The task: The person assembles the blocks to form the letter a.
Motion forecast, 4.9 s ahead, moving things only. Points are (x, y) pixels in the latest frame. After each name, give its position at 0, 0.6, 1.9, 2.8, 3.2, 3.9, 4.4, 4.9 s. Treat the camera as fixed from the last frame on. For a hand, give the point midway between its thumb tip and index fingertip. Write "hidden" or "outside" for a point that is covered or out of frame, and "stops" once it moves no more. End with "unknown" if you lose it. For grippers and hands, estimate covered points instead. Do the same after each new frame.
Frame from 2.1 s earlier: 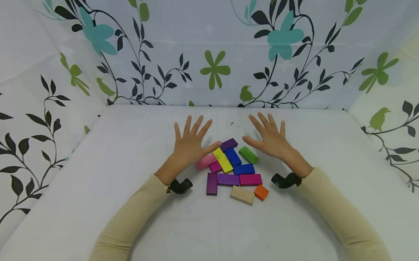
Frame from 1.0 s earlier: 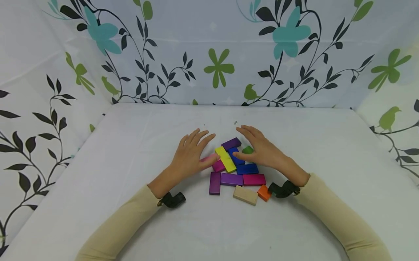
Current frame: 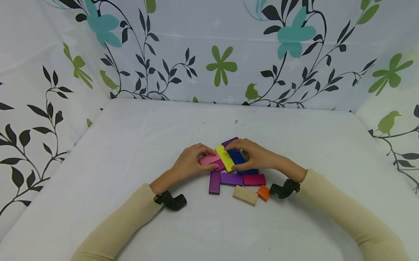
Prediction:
yellow block: (225, 159) (225, 160) (226, 159) (231, 153) (234, 152) (243, 145) (251, 139) (256, 137)
right hand: (226, 160) (220, 159) (220, 160) (226, 154) (229, 153) (238, 146) (245, 139) (250, 137)

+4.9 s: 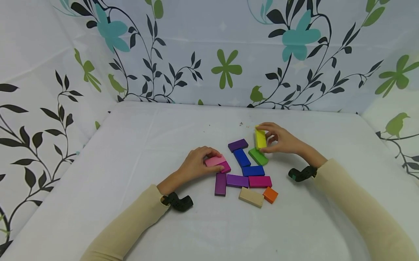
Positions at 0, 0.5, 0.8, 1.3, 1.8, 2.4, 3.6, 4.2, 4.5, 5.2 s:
right hand: (255, 139) (257, 135) (258, 134) (257, 136) (257, 136) (258, 134) (256, 147) (254, 154) stops

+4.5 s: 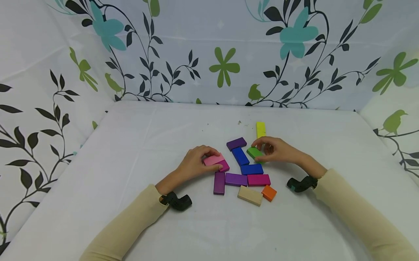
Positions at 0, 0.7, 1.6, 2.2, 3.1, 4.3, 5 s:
green block: (256, 154) (259, 154) (260, 150) (260, 139) (261, 130) (257, 120) (256, 116)
right hand: (251, 153) (253, 153) (255, 149) (255, 139) (255, 130) (253, 120) (252, 116)

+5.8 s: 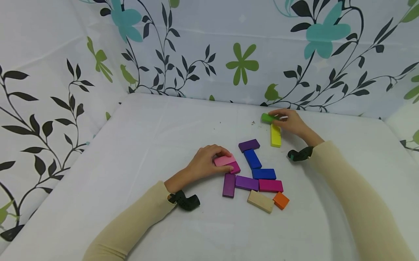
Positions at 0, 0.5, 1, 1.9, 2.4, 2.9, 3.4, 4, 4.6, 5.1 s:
right hand: (268, 118) (269, 119) (268, 119) (269, 117) (269, 118) (265, 121) (260, 127) (253, 139) (249, 145) (248, 144)

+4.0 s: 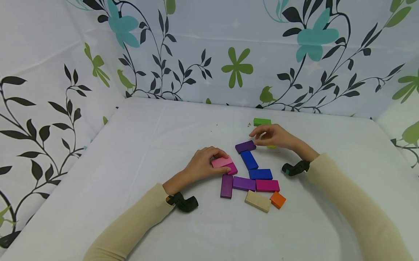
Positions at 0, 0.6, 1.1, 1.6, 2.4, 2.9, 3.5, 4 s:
dark purple block: (245, 146) (245, 147) (245, 146) (246, 138) (248, 131) (247, 127) (246, 123) (245, 123)
right hand: (249, 140) (245, 146) (244, 145) (245, 138) (247, 131) (246, 127) (245, 123) (245, 123)

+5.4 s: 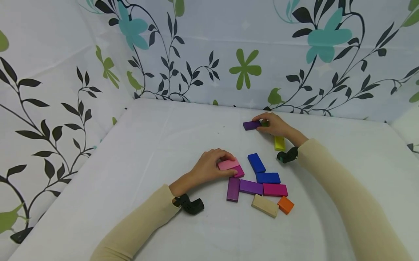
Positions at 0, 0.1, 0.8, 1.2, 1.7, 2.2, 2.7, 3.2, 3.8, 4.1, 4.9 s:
right hand: (252, 125) (252, 125) (252, 125) (252, 126) (252, 130) (257, 135) (260, 142) (263, 153) (267, 163) (269, 169) (277, 177)

